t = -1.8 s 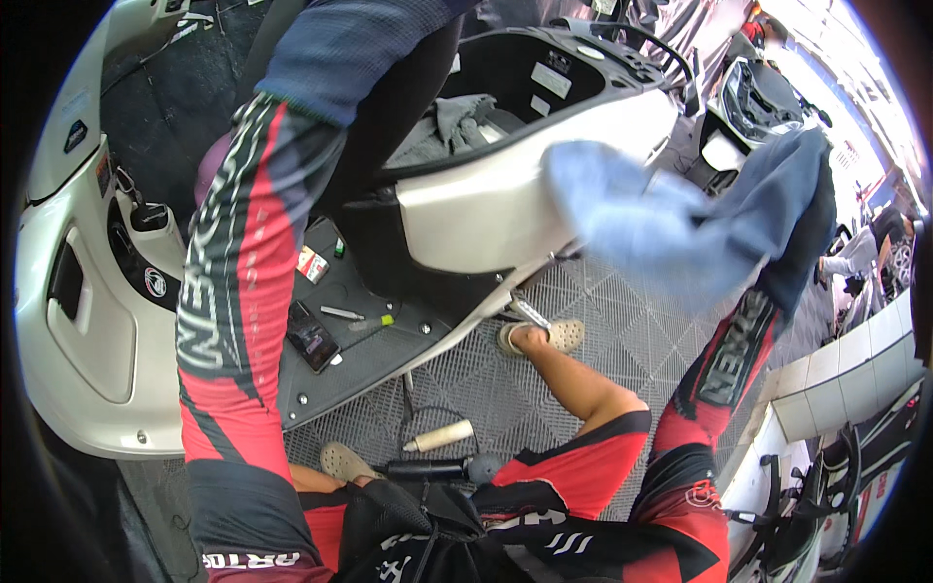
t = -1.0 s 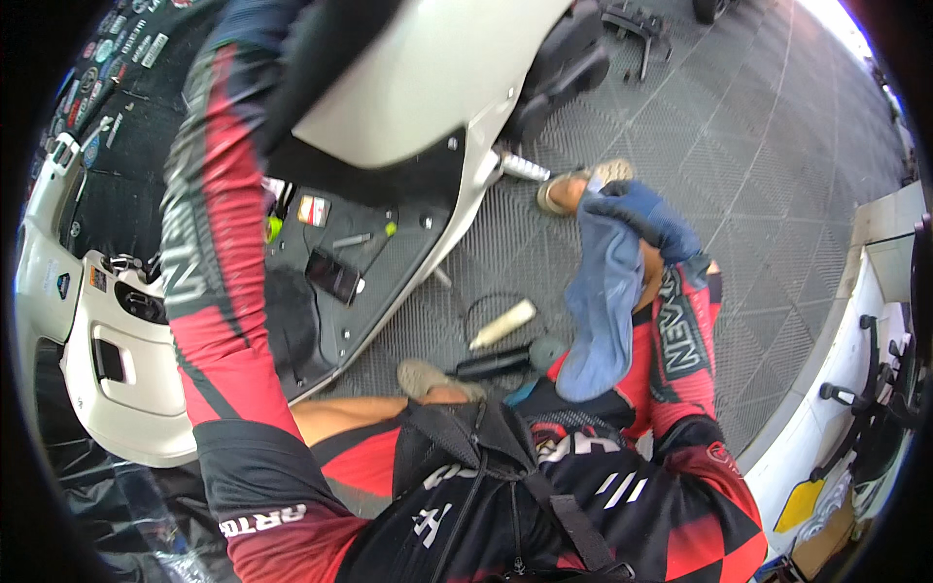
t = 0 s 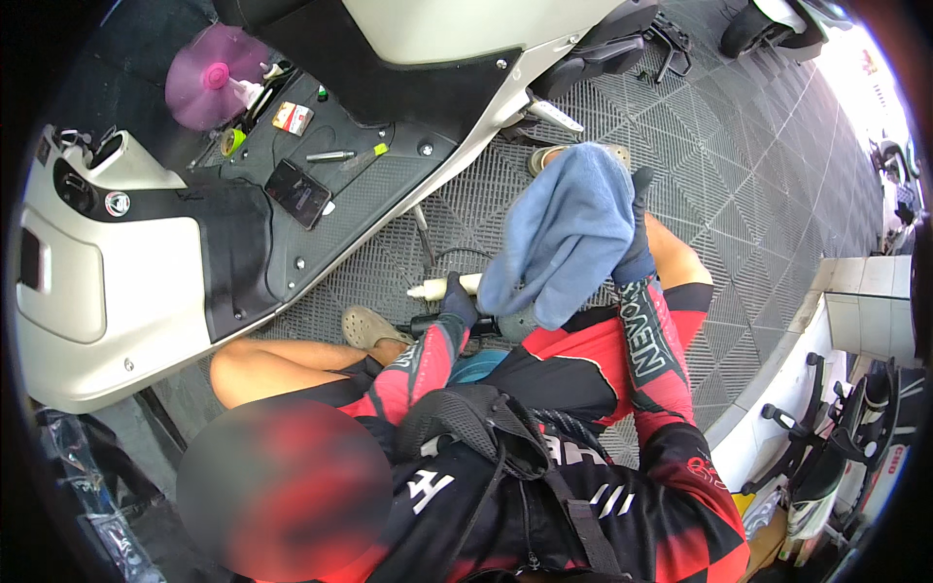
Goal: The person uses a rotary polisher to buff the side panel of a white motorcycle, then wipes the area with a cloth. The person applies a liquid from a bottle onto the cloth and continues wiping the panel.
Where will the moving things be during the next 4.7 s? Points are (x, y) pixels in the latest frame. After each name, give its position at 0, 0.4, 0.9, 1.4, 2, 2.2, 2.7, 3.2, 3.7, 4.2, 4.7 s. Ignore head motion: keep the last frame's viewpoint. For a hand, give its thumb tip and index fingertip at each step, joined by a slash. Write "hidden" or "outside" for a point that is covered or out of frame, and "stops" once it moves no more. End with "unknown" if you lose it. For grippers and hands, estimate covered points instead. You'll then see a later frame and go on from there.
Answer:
blue microfiber cloth: (566, 233) (566, 250) (521, 244) (531, 243) (536, 247) (531, 243) (549, 241) (569, 152) (545, 112) (574, 82) (583, 74)
cream squeeze bottle: (446, 287) (487, 239) (465, 212) (466, 214) (504, 210) (479, 198) (469, 201) (355, 176) (372, 164) (380, 162) (395, 167)
left hand: (473, 272)/(488, 277) (485, 271)/(470, 239) (427, 243)/(434, 194) (429, 238)/(440, 192) (433, 232)/(472, 164) (429, 223)/(458, 168) (444, 231)/(451, 183) (372, 183)/(350, 162) (384, 163)/(352, 151) (393, 174)/(355, 147) (466, 196)/(465, 155)
right hand: (632, 168)/(579, 169) (595, 196)/(567, 196) (537, 207)/(511, 212) (539, 210)/(509, 215) (556, 202)/(518, 208) (555, 202)/(513, 206) (579, 206)/(540, 205) (626, 135)/(608, 111) (571, 97)/(581, 81) (546, 103)/(578, 73) (556, 87)/(577, 67)

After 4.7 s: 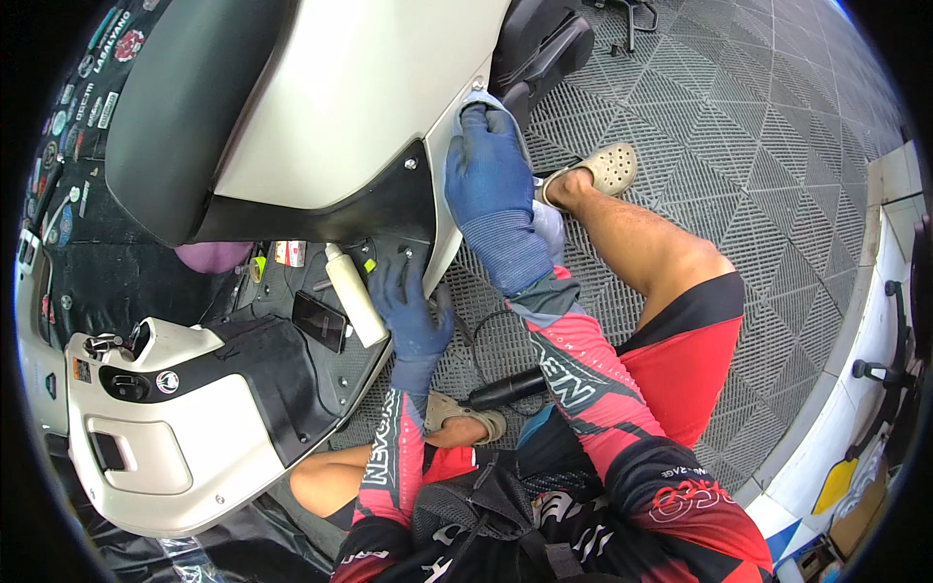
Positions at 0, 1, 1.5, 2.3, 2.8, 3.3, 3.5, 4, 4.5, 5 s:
blue microfiber cloth: (481, 108) (493, 173) (484, 166) (463, 163) (461, 178) (478, 118) (478, 107) (476, 167) (469, 187) (507, 192)
left hand: (439, 289)/(414, 255) (446, 272)/(429, 246) (446, 273)/(427, 249) (446, 272)/(425, 251) (451, 269)/(423, 247) (446, 272)/(423, 249) (451, 272)/(428, 249) stops
right hand: (458, 143)/(471, 103) (492, 106)/(496, 84) (491, 93)/(492, 78) (477, 69)/(486, 71) (448, 106)/(464, 95) (450, 141)/(461, 104) (457, 139)/(468, 103) (486, 94)/(485, 92) (487, 92)/(480, 72) (483, 80)/(498, 79)

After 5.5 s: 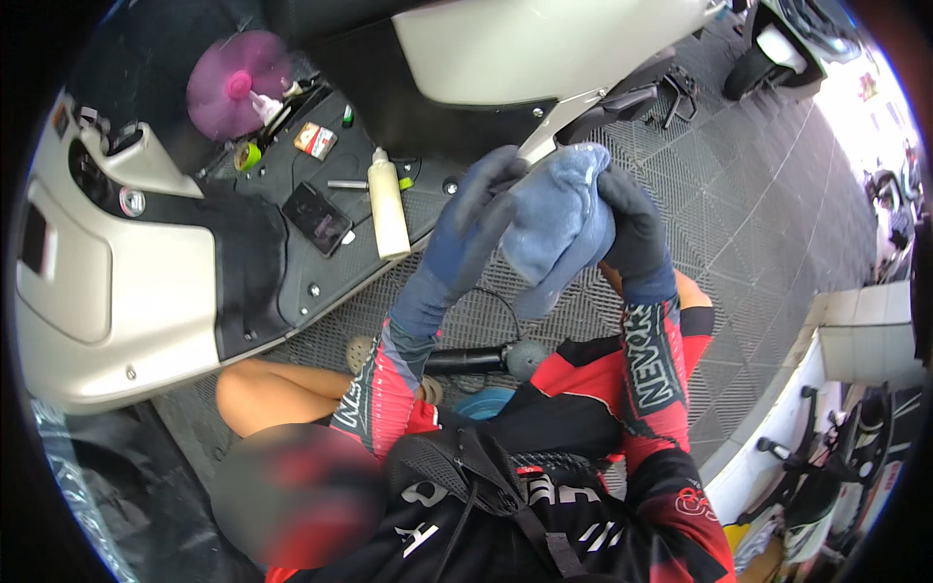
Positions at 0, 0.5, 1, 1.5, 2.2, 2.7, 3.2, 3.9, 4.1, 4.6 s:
blue microfiber cloth: (554, 222) (539, 287) (523, 282) (532, 272) (577, 119) (580, 111) (571, 106) (499, 109) (462, 107) (476, 126)
left hand: (514, 204)/(512, 171) (517, 224)/(519, 228) (526, 261)/(531, 261) (538, 208)/(546, 203) (576, 191)/(567, 157) (571, 129)/(568, 133) (568, 120)/(571, 124) (508, 137)/(506, 124) (463, 136)/(471, 130) (438, 141)/(453, 120)
right hand: (607, 181)/(572, 158) (598, 253)/(574, 248) (589, 241)/(564, 239) (574, 258)/(536, 244) (583, 146)/(578, 120) (582, 141)/(580, 110) (574, 142)/(570, 109) (517, 133)/(510, 115) (483, 130)/(481, 112) (472, 57)/(449, 42)

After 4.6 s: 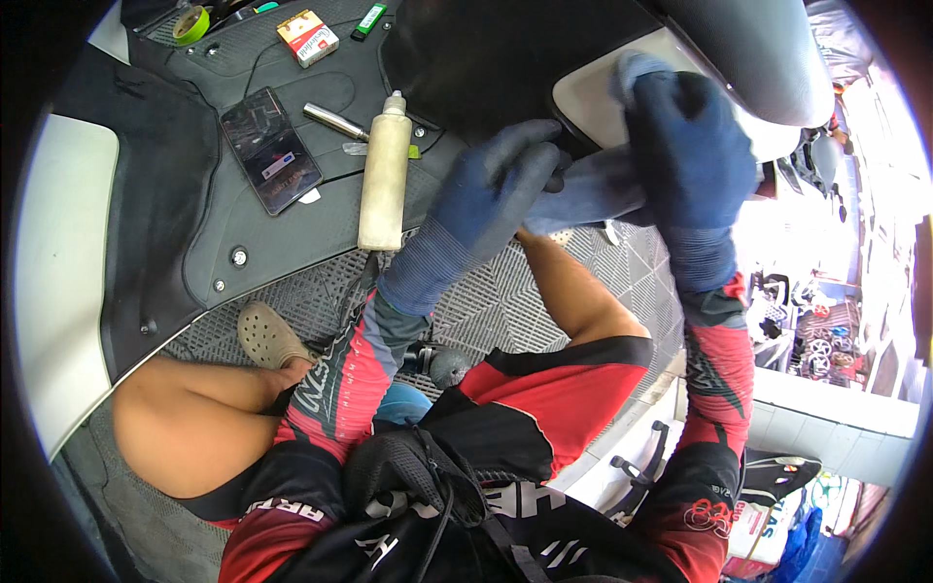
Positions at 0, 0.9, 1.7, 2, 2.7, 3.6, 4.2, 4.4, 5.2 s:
blue microfiber cloth: (601, 178) (603, 174) (593, 171) (583, 171) (579, 191) (578, 280) (574, 318) (626, 294) (601, 151)
left hand: (546, 161)/(558, 139) (553, 172)/(557, 162) (525, 147)/(538, 136) (529, 154)/(541, 141) (535, 148)/(543, 137) (607, 261)/(626, 226) (615, 241)/(626, 231) (603, 230)/(616, 189) (500, 176)/(517, 148)
right hand: (647, 113)/(644, 83) (631, 99)/(624, 78) (609, 107)/(604, 88) (591, 106)/(600, 87) (615, 126)/(603, 109) (674, 248)/(626, 224) (592, 302)/(565, 283) (688, 220)/(653, 172) (551, 119)/(564, 93)

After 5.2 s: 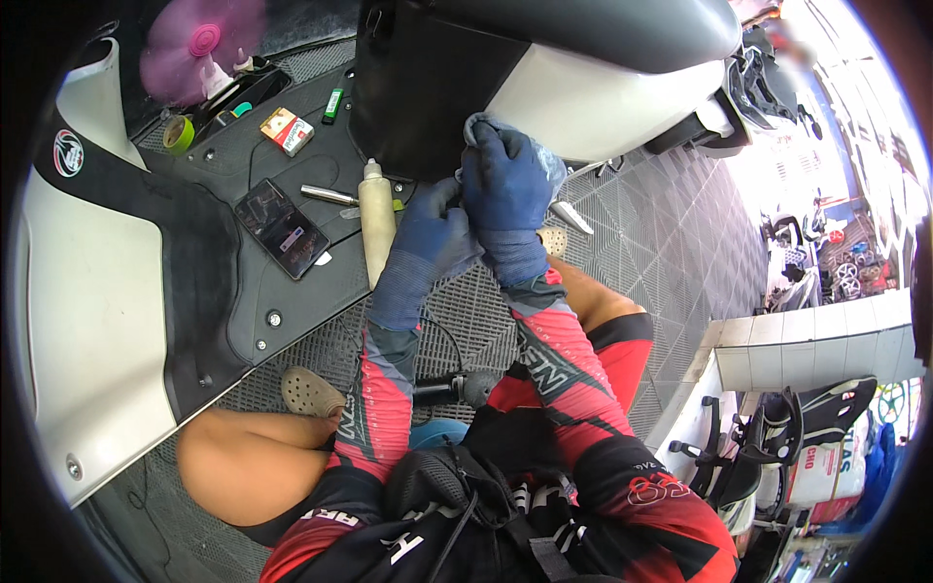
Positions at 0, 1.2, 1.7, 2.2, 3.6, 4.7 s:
blue microfiber cloth: (528, 153) (520, 230) (526, 221) (514, 204) (538, 198) (488, 263)
left hand: (455, 202)/(464, 176) (451, 216)/(466, 207) (488, 223)/(502, 217) (510, 239)/(519, 234) (513, 245)/(522, 241) (483, 393)/(480, 390)
right hand: (477, 143)/(478, 118) (541, 172)/(541, 163) (554, 171)/(562, 170) (530, 169)/(536, 161) (628, 169)/(616, 165) (485, 225)/(473, 204)

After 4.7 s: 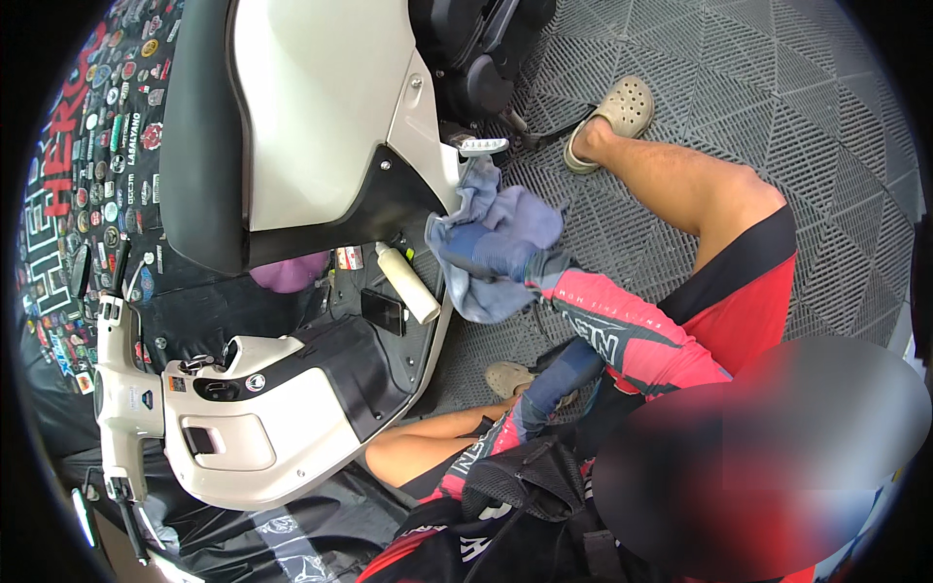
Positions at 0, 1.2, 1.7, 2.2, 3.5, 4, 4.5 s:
blue microfiber cloth: (493, 240) (486, 349) (377, 466) (380, 416) (393, 434) (388, 427) (409, 411)
cream squeeze bottle: (408, 284) (408, 284) (408, 284) (417, 285) (309, 441) (329, 446) (413, 453)
left hand: (609, 343)/(617, 336) (426, 356)/(447, 335) (328, 469)/(333, 437) (344, 424)/(361, 398) (357, 417)/(370, 402) (359, 418)/(371, 402) (382, 419)/(401, 397)
right hand: (438, 232)/(434, 215) (461, 238)/(466, 217) (582, 246)/(593, 229) (419, 267)/(392, 270) (355, 431)/(316, 409) (359, 432)/(327, 399) (457, 450)/(423, 461)

